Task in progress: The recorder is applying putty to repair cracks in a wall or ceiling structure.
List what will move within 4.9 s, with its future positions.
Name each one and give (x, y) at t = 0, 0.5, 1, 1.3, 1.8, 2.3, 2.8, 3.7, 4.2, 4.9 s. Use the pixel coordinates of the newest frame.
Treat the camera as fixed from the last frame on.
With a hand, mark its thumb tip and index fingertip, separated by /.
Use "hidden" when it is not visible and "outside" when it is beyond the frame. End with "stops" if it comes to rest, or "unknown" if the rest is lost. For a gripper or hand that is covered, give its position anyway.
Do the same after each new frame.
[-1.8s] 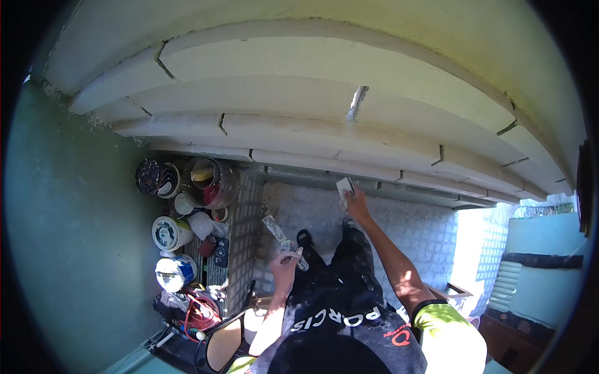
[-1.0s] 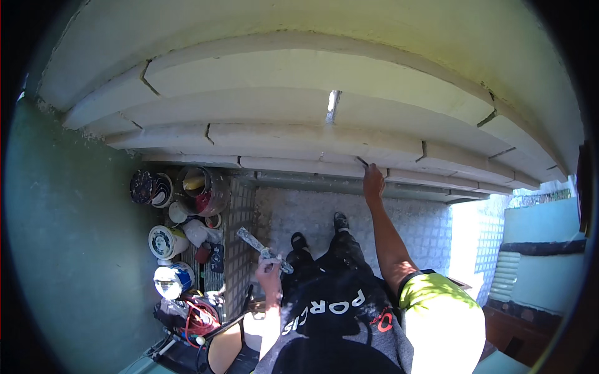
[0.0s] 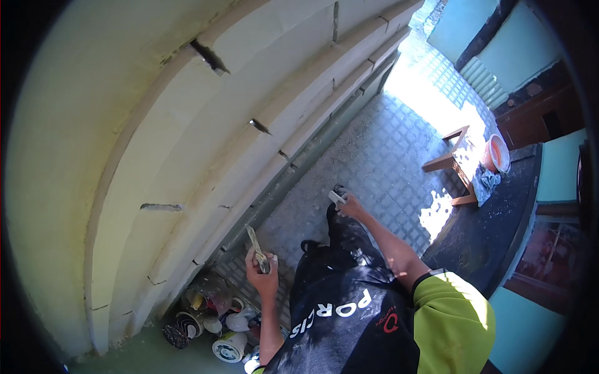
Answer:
metal putty knife: (258, 251) (286, 185) (315, 190) (305, 190) (292, 167) (286, 147) (285, 150) (287, 144) (307, 113) (308, 120)
folded sandpaper: (337, 198) (327, 171) (313, 183) (298, 183) (266, 194) (258, 198) (257, 208) stops
left hand: (270, 259)/(251, 247) (298, 194)/(296, 192) (315, 188)/(321, 192) (296, 189)/(305, 194) (267, 201)/(274, 194) (267, 206)/(271, 197) (264, 212)/(265, 207) (259, 214)/(260, 210) stops
right hand: (336, 201)/(339, 201) (327, 175)/(326, 165) (311, 204)/(317, 190) (294, 205)/(304, 190) (287, 179)/(298, 166) (282, 157)/(288, 144) (282, 156)/(286, 147) (280, 152)/(287, 141) (302, 119)/(308, 109) (303, 124)/(312, 116)

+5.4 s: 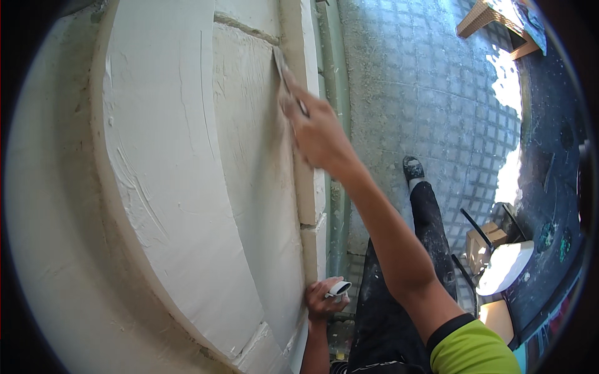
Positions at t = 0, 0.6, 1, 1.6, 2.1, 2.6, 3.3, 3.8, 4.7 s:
metal putty knife: (290, 90) (255, 76) (242, 95) (266, 190) (287, 200) (289, 205) (301, 246) (301, 242) (295, 225)
folded sandpaper: (339, 289) (338, 286) (338, 287) (333, 292) (338, 291) (335, 292) stops
right hand: (285, 117)/(289, 94) (248, 121)/(252, 81) (239, 152)/(230, 103) (260, 201)/(245, 151) (287, 227)/(282, 185) (287, 228)/(286, 188) (301, 261)/(294, 228) (302, 255)/(294, 221) (293, 229)/(289, 197)

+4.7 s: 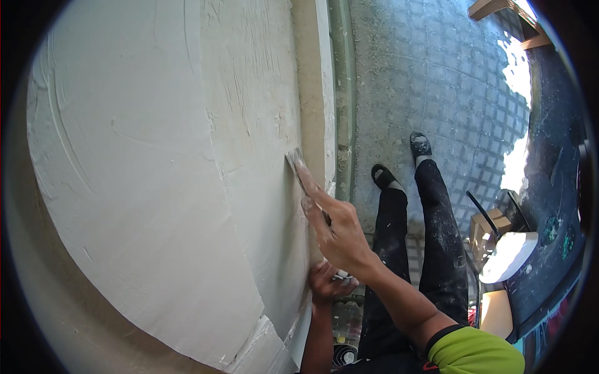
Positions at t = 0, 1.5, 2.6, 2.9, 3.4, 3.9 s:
metal putty knife: (308, 191) (310, 190) (305, 177) (301, 169) (307, 107) (317, 146)
right hand: (305, 196)/(301, 156) (308, 204)/(302, 164) (298, 193)/(292, 147) (299, 189)/(292, 146) (297, 99)/(292, 64) (303, 138)/(297, 95)

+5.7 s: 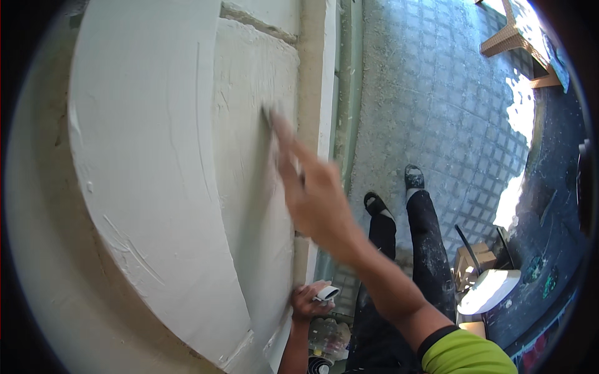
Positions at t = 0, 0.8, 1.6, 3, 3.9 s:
metal putty knife: (290, 157) (253, 211) (242, 154) (285, 88) (300, 161)
right hand: (277, 166)/(275, 123) (249, 261)/(227, 211) (237, 171)/(225, 105) (273, 116)/(269, 76) (289, 136)/(297, 99)

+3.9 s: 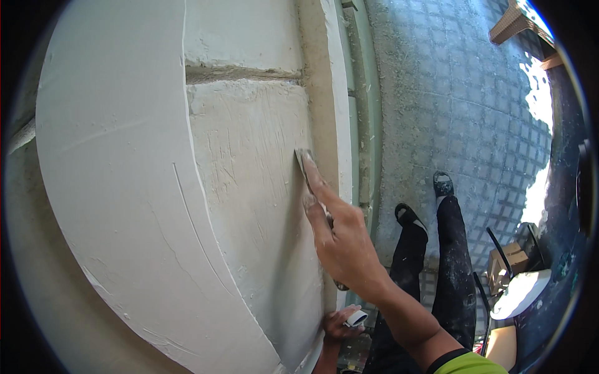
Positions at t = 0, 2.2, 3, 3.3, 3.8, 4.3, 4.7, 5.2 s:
metal putty knife: (320, 206) (241, 230) (280, 286) (298, 238) (288, 260) (311, 225) (241, 246) (244, 119)
left hand: (363, 320)/(359, 313) (348, 317)/(355, 314) (321, 320)/(322, 313) (349, 326)/(347, 319) (361, 320)/(351, 311) (358, 322)/(353, 314) (350, 324)/(349, 309) (358, 311)/(356, 304)
right hand: (307, 183)/(311, 140) (244, 269)/(214, 211) (278, 290)/(262, 255) (294, 250)/(286, 207) (286, 278)/(273, 237) (303, 225)/(301, 182) (242, 282)/(215, 226) (228, 165)/(231, 96)

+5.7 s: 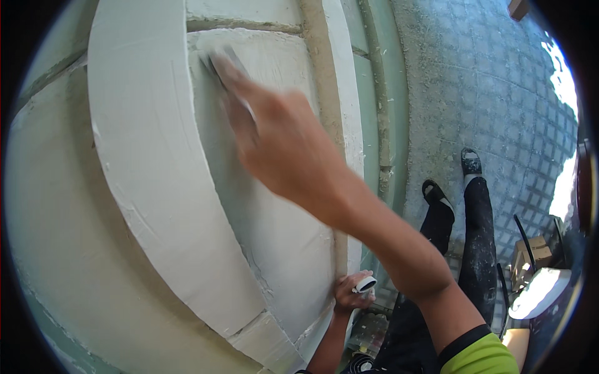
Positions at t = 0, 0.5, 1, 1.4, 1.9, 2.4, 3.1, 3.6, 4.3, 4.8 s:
metal putty knife: (239, 95) (281, 62) (331, 181) (414, 240) (518, 238) (498, 201) (475, 237) (458, 257) (472, 263) (472, 261)
folded sandpaper: (364, 285) (370, 282) (371, 271) (370, 256) (436, 250) (514, 226) (333, 64) (318, 77) (266, 98) (299, 54)
left hand: (371, 288)/(368, 277) (374, 288)/(374, 278) (374, 282)/(374, 277) (377, 273)/(377, 264) (437, 256)/(421, 227) (497, 239)/(507, 204) (480, 237)/(474, 229) (458, 254)/(456, 244) (474, 259)/(473, 252) (473, 255)/(472, 250)
right hand: (234, 114)/(232, 69) (261, 60)/(263, 28) (315, 157)/(319, 123) (397, 248)/(396, 202) (508, 260)/(519, 220) (521, 252)/(513, 224) (331, 86)/(327, 40) (329, 99)/(325, 68) (266, 111)/(236, 75) (319, 80)/(295, 43)

